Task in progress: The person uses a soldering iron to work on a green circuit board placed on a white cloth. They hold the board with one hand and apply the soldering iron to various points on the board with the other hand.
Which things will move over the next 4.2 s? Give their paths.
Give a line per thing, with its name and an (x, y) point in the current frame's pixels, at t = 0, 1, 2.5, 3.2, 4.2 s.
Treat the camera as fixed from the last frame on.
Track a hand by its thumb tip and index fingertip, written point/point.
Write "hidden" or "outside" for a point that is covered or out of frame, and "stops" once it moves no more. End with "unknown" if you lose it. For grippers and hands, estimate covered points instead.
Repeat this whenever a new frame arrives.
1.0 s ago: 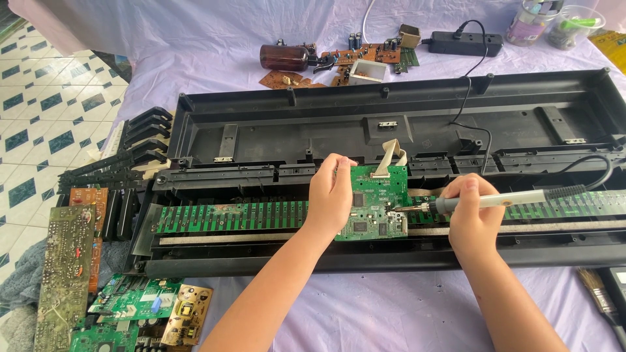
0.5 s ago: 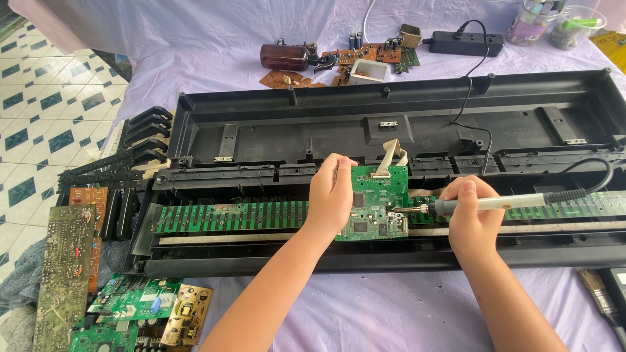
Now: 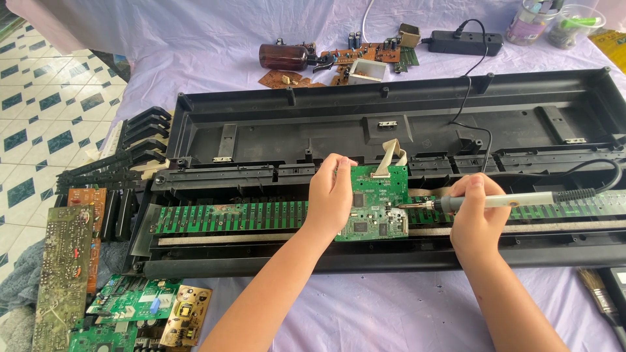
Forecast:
white and grey soldering iron: (486, 201) (488, 202) (444, 161) (445, 162) (438, 168)
left hand: (343, 163)/(359, 173) (344, 163)/(359, 172) (323, 156)/(356, 170) stops
right hand: (477, 175)/(454, 201) (480, 176)/(455, 199) (433, 139)/(415, 169) (429, 140)/(415, 167) (424, 145)/(412, 175)

